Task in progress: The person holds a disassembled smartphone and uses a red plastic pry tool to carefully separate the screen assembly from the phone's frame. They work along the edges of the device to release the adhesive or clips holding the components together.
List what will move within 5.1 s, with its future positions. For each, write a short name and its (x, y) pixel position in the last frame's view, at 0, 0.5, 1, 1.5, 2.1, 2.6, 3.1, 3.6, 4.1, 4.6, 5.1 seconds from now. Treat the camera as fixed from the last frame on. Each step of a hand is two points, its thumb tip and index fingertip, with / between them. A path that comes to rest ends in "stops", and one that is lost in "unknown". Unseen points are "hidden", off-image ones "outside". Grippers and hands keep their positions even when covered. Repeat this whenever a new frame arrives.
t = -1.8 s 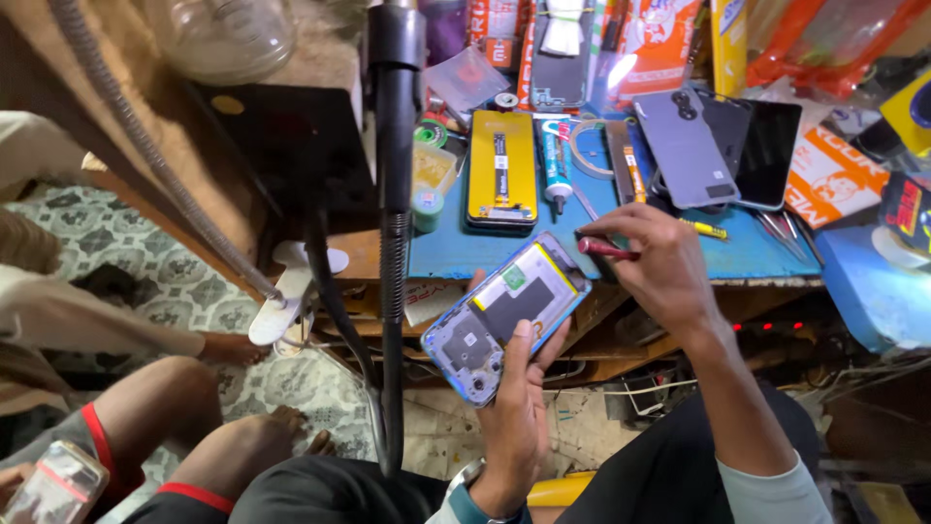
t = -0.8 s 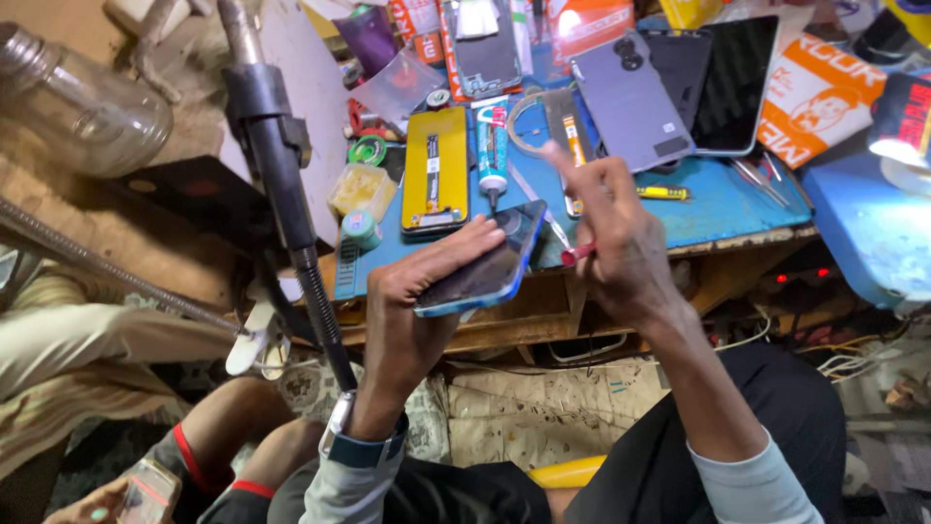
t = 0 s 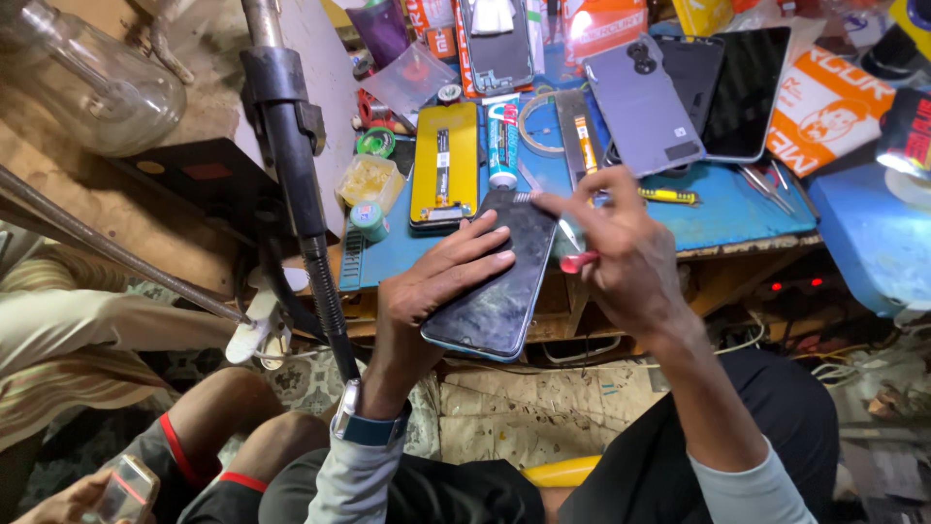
opened blue smartphone: (492, 277) (493, 285) (489, 289) (429, 281) (454, 393) (454, 385) (453, 388) (456, 392) (456, 391) (454, 395) (462, 390)
red screwdriver tool: (579, 262) (587, 261) (580, 272) (627, 189) (616, 308) (590, 310) (571, 315) (563, 314) (571, 315) (567, 313) (576, 319)
left hand: (495, 302)/(510, 252) (501, 320)/(510, 263) (498, 323)/(498, 265) (428, 309)/(397, 267) (494, 411)/(441, 341) (486, 394)/(442, 338) (491, 397)/(443, 346) (491, 396)/(446, 351) (489, 400)/(447, 349) (494, 403)/(451, 355) (496, 404)/(457, 348)
right hand: (595, 215)/(560, 167) (594, 232)/(560, 164) (572, 235)/(544, 195) (612, 224)/(595, 184) (593, 322)/(703, 270) (565, 324)/(638, 282) (550, 328)/(611, 282) (544, 326)/(602, 281) (549, 327)/(609, 278) (546, 324)/(604, 278) (558, 329)/(609, 279)

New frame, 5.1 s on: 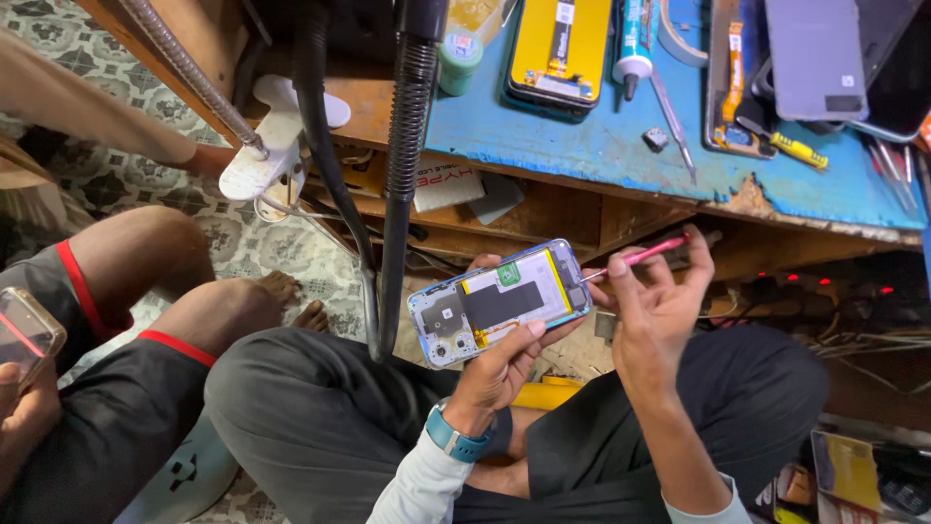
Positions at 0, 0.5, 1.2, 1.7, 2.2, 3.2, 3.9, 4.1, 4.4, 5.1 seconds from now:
red screwdriver tool: (636, 258) (632, 257) (655, 267) (671, 272) (573, 295) (730, 276) (665, 275) (662, 275) (657, 277) (617, 262)
right hand: (617, 264)/(684, 224) (618, 266)/(677, 223) (619, 275)/(717, 244) (641, 279)/(745, 261) (569, 299)/(567, 283) (689, 234)/(705, 227) (634, 276)/(734, 268) (632, 277)/(730, 268) (629, 276)/(721, 270) (627, 269)/(642, 243)

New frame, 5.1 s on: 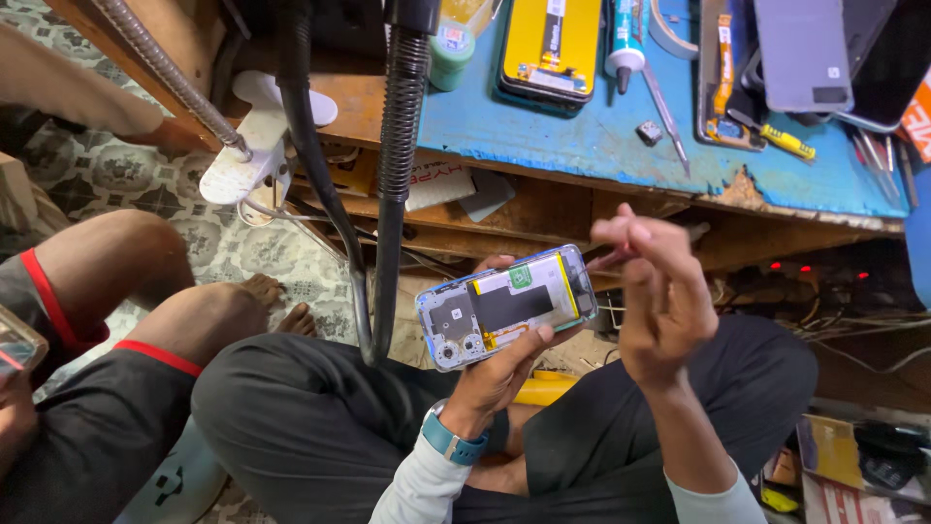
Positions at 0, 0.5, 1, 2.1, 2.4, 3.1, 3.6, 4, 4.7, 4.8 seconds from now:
red screwdriver tool: (614, 258) (625, 251) (649, 247) (624, 256) (610, 253) (664, 239) (648, 243) (645, 245) (620, 236) (633, 229)
right hand: (624, 265)/(639, 238) (610, 259)/(676, 222) (619, 258)/(723, 226) (619, 255)/(645, 231) (622, 257)/(646, 229) (625, 250)/(743, 215) (611, 253)/(711, 221) (606, 255)/(698, 226) (609, 243)/(659, 208) (627, 234)/(689, 195)

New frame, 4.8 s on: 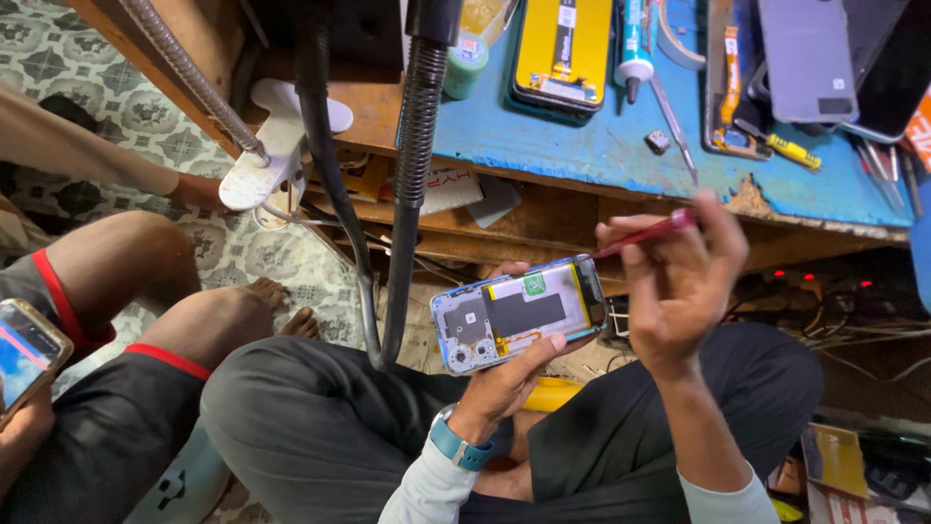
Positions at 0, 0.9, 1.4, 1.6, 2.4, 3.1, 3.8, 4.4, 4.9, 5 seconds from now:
red screwdriver tool: (643, 236) (790, 146) (607, 291) (600, 288) (617, 300) (657, 292) (615, 308) (707, 207) (610, 287) (614, 295)
small black and silver square component: (658, 141) (722, 156) (578, 262) (576, 258) (590, 268) (619, 256) (591, 269) (681, 166) (581, 269) (578, 274)
right hand: (637, 241)/(698, 203) (754, 160)/(735, 161) (598, 275)/(600, 261) (595, 273)/(595, 253) (600, 281)/(605, 266) (618, 267)/(632, 245) (609, 285)/(615, 260) (687, 170)/(712, 151) (580, 283)/(583, 259) (578, 285)/(590, 256)

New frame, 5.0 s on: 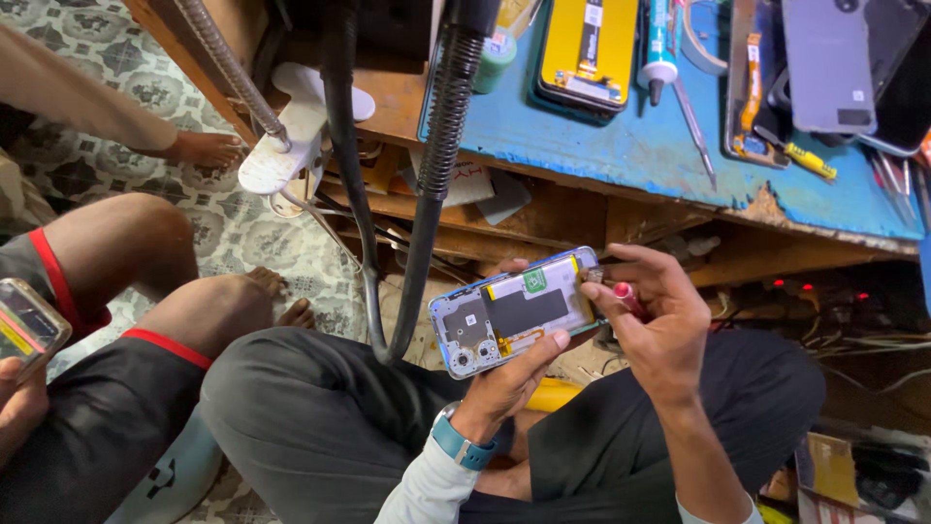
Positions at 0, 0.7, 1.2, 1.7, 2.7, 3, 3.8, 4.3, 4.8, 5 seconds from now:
red screwdriver tool: (627, 297) (609, 294) (597, 320) (614, 313) (599, 338) (618, 325) (605, 291) (615, 295) (697, 162) (711, 169)
small black and silver square component: (592, 275) (578, 271) (567, 295) (570, 291) (566, 314) (589, 297) (589, 268) (596, 271) (661, 143) (664, 138)
right hand: (591, 286)/(604, 257) (581, 288)/(580, 265) (584, 307)/(574, 282) (604, 301)/(581, 273) (597, 329)/(575, 301) (605, 304)/(591, 283) (600, 275)/(600, 243) (599, 285)/(604, 253) (667, 139)/(684, 125) (675, 155)/(700, 137)

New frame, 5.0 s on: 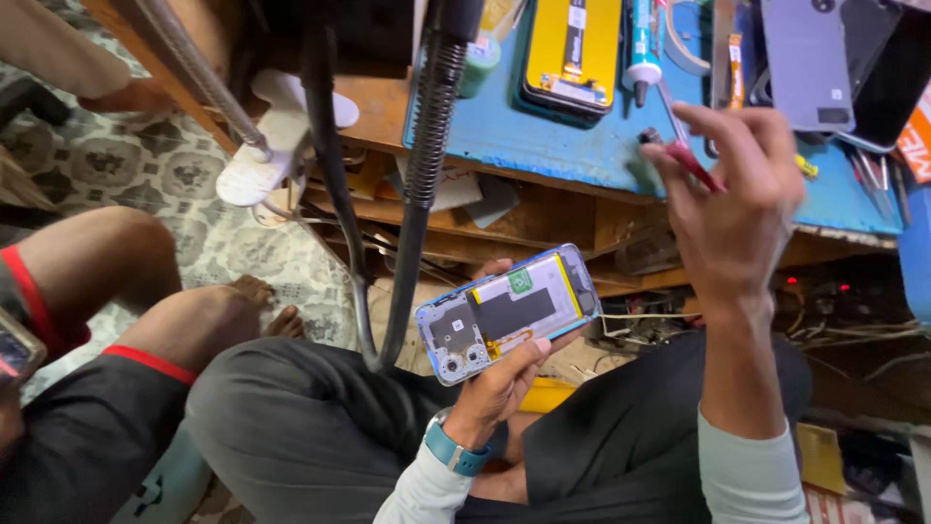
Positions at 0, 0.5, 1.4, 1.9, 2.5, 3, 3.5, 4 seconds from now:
red screwdriver tool: (695, 169) (584, 289) (670, 256) (660, 256) (649, 259) (676, 282) (660, 267) (650, 262)
left hand: (546, 351)/(508, 264) (544, 344)/(507, 263) (547, 353)/(516, 267) (547, 348)/(512, 264) (548, 357)/(518, 272) (550, 357)/(516, 275) (547, 357)/(518, 276) (554, 359)/(527, 278)
right hand: (660, 155)/(684, 138) (585, 281)/(583, 261) (658, 257)/(766, 230) (625, 267)/(732, 237) (629, 271)/(705, 227) (637, 277)/(750, 278) (639, 274)/(721, 240) (632, 271)/(702, 225)

